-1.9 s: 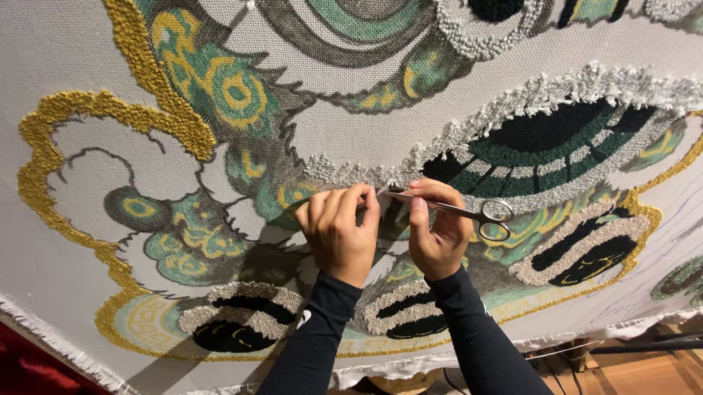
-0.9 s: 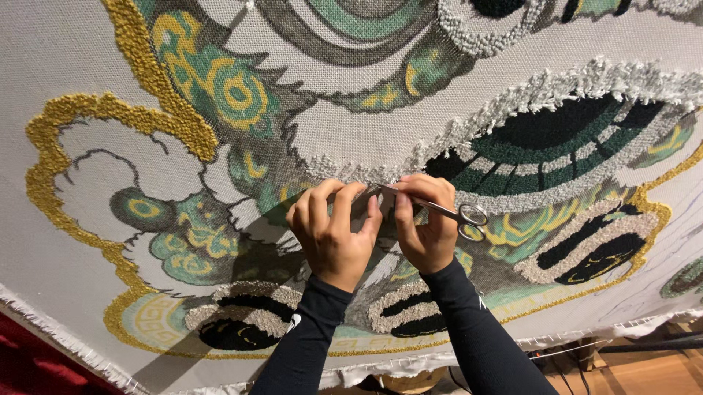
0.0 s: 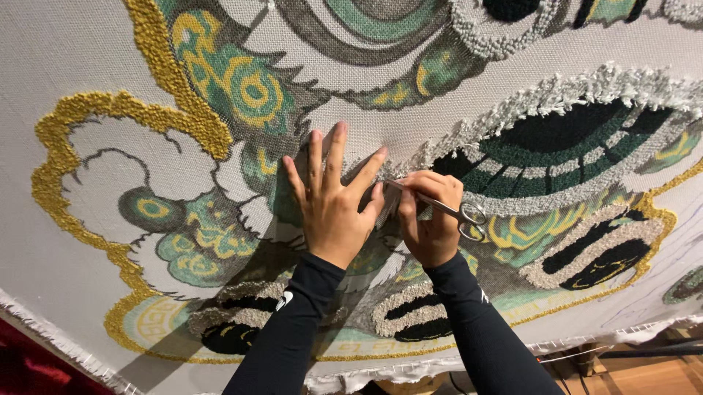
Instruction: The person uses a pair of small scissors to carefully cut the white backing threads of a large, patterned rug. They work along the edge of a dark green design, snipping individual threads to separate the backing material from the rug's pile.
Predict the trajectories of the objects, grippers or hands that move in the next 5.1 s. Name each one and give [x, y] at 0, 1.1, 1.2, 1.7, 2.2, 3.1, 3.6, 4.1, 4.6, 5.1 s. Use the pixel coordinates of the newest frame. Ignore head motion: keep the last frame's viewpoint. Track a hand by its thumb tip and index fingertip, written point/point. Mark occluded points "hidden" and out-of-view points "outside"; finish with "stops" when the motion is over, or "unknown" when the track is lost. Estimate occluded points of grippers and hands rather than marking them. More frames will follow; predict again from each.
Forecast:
small silver scissors: [439, 205] [430, 205] [435, 205] [431, 203] [430, 206] [437, 204] [425, 201] [432, 201] [427, 201] [451, 204]
right hand: [406, 191]/[410, 183] [396, 188]/[398, 180] [402, 189]/[406, 181] [397, 192]/[402, 182] [396, 191]/[400, 183] [404, 189]/[407, 180] [392, 184]/[396, 179] [399, 185]/[401, 176] [395, 185]/[398, 176] [418, 190]/[420, 180]

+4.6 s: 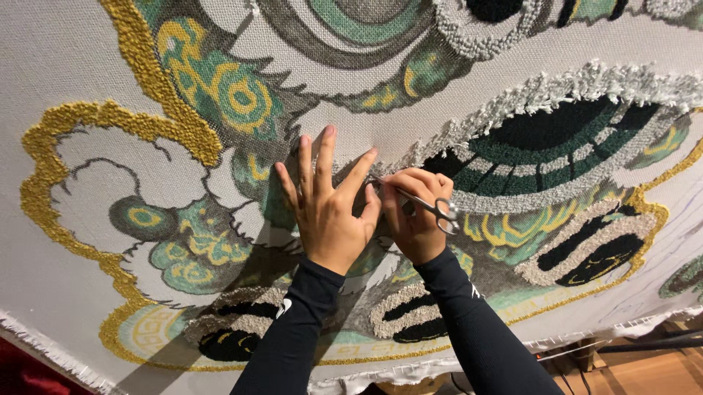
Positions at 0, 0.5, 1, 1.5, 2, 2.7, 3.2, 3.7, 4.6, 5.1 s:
small silver scissors: [420, 203] [443, 206] [437, 206] [424, 202] [433, 202] [430, 202] [436, 203] [425, 198] [433, 202] [426, 200]
right hand: [387, 188]/[390, 179] [410, 193]/[412, 182] [407, 194]/[408, 187] [393, 187]/[396, 179] [399, 188]/[400, 181] [397, 188]/[399, 182] [403, 189]/[406, 181] [391, 184]/[395, 176] stops

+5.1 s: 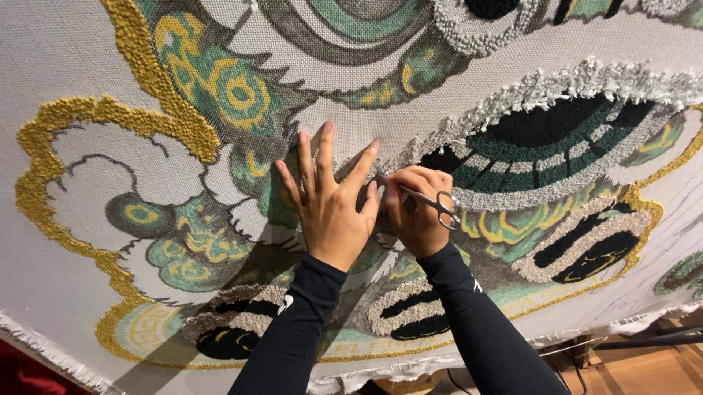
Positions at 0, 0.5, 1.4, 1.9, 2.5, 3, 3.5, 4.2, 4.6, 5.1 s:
right hand: [391, 183]/[394, 177] [397, 184]/[398, 179] [403, 190]/[405, 183] [404, 193]/[404, 186] [393, 185]/[396, 177] [399, 186]/[400, 179] [402, 188]/[404, 182] [402, 188]/[405, 181] [396, 186]/[397, 179] [397, 187]/[399, 179]

